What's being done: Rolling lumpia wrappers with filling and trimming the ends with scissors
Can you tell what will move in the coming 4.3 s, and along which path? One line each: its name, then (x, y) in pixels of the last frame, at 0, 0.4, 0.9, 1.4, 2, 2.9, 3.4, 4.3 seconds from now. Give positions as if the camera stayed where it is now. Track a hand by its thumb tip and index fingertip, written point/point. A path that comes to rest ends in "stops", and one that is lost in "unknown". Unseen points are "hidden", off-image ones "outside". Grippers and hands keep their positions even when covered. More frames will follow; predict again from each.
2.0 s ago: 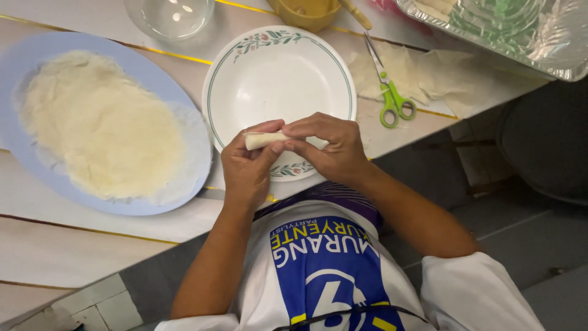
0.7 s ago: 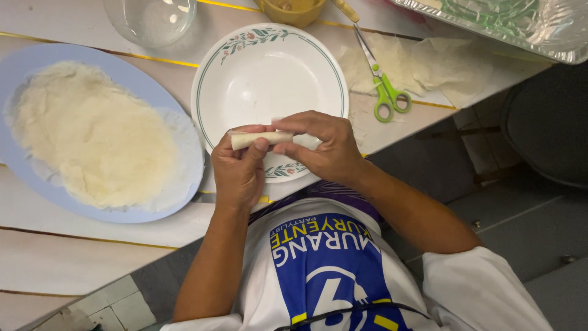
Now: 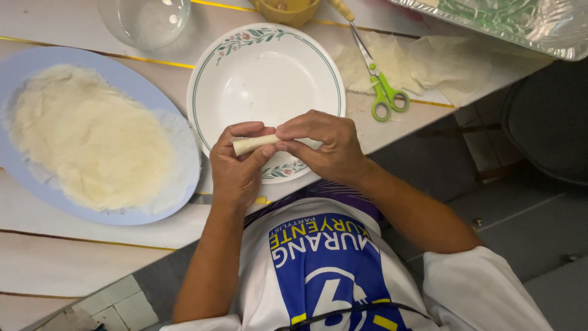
rolled lumpia: (260, 143) (271, 140) (288, 129) (300, 122) (287, 125) (319, 112) (325, 107) (319, 108)
green-handled scissors: (376, 75) (376, 75) (376, 75) (378, 79) (380, 92) (407, 115) (372, 152) (359, 151)
left hand: (273, 146)/(260, 127) (284, 144)/(272, 132) (297, 132)/(286, 124) (309, 124)/(300, 115) (294, 127)/(285, 120) (326, 119)/(314, 108) (333, 113)/(322, 102) (328, 113)/(315, 103)
right hand: (280, 144)/(276, 136) (296, 144)/(291, 115) (388, 121)/(396, 110) (388, 109)/(395, 96) (390, 126)/(393, 103) (395, 149)/(399, 124) (376, 192)/(360, 166) (365, 189)/(347, 170)

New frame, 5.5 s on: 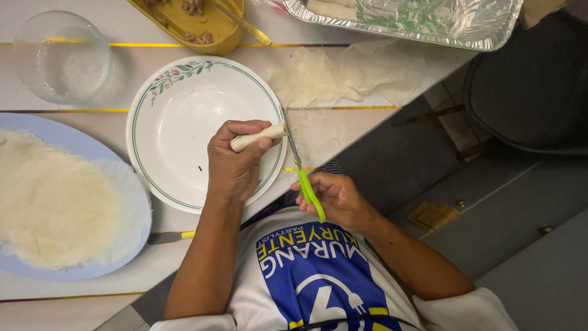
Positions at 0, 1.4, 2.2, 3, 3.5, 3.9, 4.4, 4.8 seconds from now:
rolled lumpia: (258, 137) (262, 141) (262, 142) (257, 155) (254, 152) (262, 146) (262, 138) (264, 137)
green-handled scissors: (300, 171) (302, 174) (316, 154) (320, 99) (322, 108) (325, 132) (315, 170) (308, 172)
left hand: (271, 139)/(257, 131) (271, 139)/(264, 132) (270, 141)/(263, 133) (269, 162)/(257, 152) (265, 160)/(252, 151) (277, 154)/(260, 147) (278, 146)/(260, 140) (279, 146)/(262, 142)
right hand: (307, 212)/(296, 191) (308, 211)/(297, 191) (313, 190)/(313, 165) (336, 130)/(345, 110) (334, 145)/(338, 119) (317, 173)/(317, 143) (327, 213)/(305, 190) (321, 214)/(300, 194)

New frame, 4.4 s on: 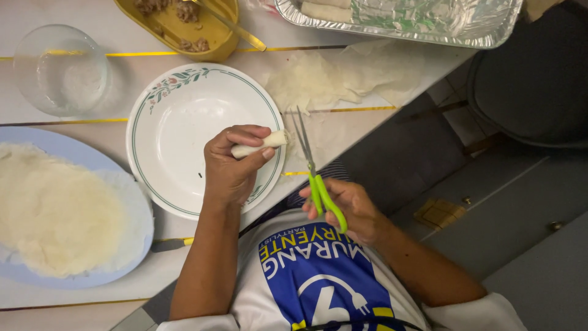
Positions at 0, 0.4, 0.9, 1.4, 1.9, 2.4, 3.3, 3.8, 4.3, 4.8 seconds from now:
left hand: (275, 152)/(257, 146) (276, 152)/(259, 148) (277, 152)/(260, 150) (280, 152)/(263, 150) (282, 152)/(266, 152) (279, 151)/(263, 149) (284, 153)/(268, 152) (280, 151)/(265, 149) stops
right hand: (326, 218)/(304, 194) (319, 219)/(299, 198) (315, 220)/(297, 200) (312, 219)/(297, 200) (312, 218)/(295, 199) (316, 217)/(297, 198) (312, 219)/(297, 200) (309, 222)/(298, 202) (315, 215)/(298, 196) (311, 219)/(296, 198)

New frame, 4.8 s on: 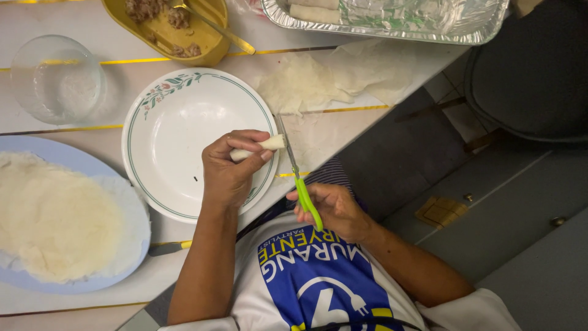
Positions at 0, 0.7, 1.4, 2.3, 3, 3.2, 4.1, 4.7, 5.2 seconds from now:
rolled lumpia: (257, 147) (255, 144) (253, 141) (255, 143) (252, 144) (252, 144) (256, 147) (260, 153) (255, 163)
green-handled scissors: (299, 178) (305, 175) (304, 172) (295, 173) (307, 168) (300, 177) (300, 177) (317, 150) (316, 109)
left hand: (273, 153)/(258, 151) (265, 147)/(255, 137) (258, 140)/(255, 132) (260, 140)/(257, 136) (258, 143)/(254, 135) (257, 141)/(255, 135) (261, 144)/(258, 138) (270, 156)/(262, 144) (266, 169)/(258, 154)
right hand: (306, 220)/(291, 199) (312, 211)/(297, 192) (314, 208)/(296, 189) (296, 210)/(287, 190) (316, 203)/(300, 186) (313, 212)/(292, 195) (304, 216)/(294, 197) (310, 192)/(309, 161) (333, 143)/(338, 113)

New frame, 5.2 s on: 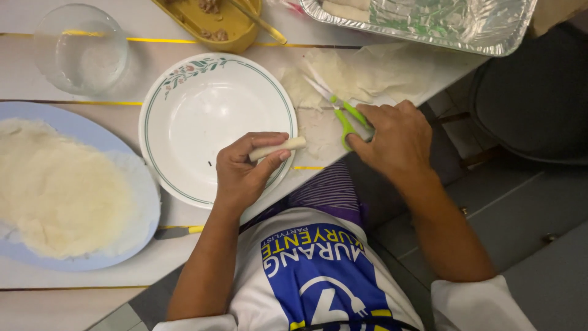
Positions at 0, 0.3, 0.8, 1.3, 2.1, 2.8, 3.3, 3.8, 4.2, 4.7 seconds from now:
rolled lumpia: (277, 148) (273, 150) (270, 152) (269, 161) (269, 171) (269, 174) (273, 159) (299, 127) (334, 79) hidden
left hand: (288, 155)/(282, 140) (284, 156)/(274, 135) (280, 156)/(274, 142) (276, 164)/(270, 142) (277, 186)/(250, 139) (280, 185)/(277, 160) (283, 165)/(273, 140) (305, 140)/(299, 132) (340, 93)/(328, 85) outside
right hand: (351, 138)/(359, 108) (352, 130)/(365, 103) (354, 126)/(356, 119) (277, 173)/(277, 142) (291, 167)/(291, 158) (285, 169)/(278, 164) (288, 166)/(289, 154) (308, 144)/(315, 128) (349, 122)/(355, 92) (380, 95)/(391, 79)

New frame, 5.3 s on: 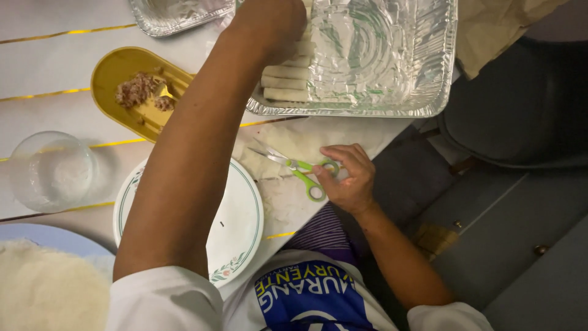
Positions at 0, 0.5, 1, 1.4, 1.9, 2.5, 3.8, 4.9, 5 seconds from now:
rolled lumpia: hidden hidden hidden hidden (202, 213) (188, 284) (202, 275) stops
left hand: (276, 38)/(279, 45) (272, 40)/(281, 44) (272, 40)/(278, 48) (314, 65)/(301, 61) (217, 222)/(205, 210) (206, 277)/(196, 270) (213, 277)/(208, 261) (208, 276)/(201, 262) (208, 277)/(203, 263)
right hand: (315, 165)/(323, 151) (313, 167)/(321, 155) (313, 167)/(321, 155) (317, 171)/(325, 153) (275, 199)/(278, 187) (189, 294)/(182, 294) (210, 274)/(208, 269) (207, 281)/(206, 265) (207, 279)/(205, 268)

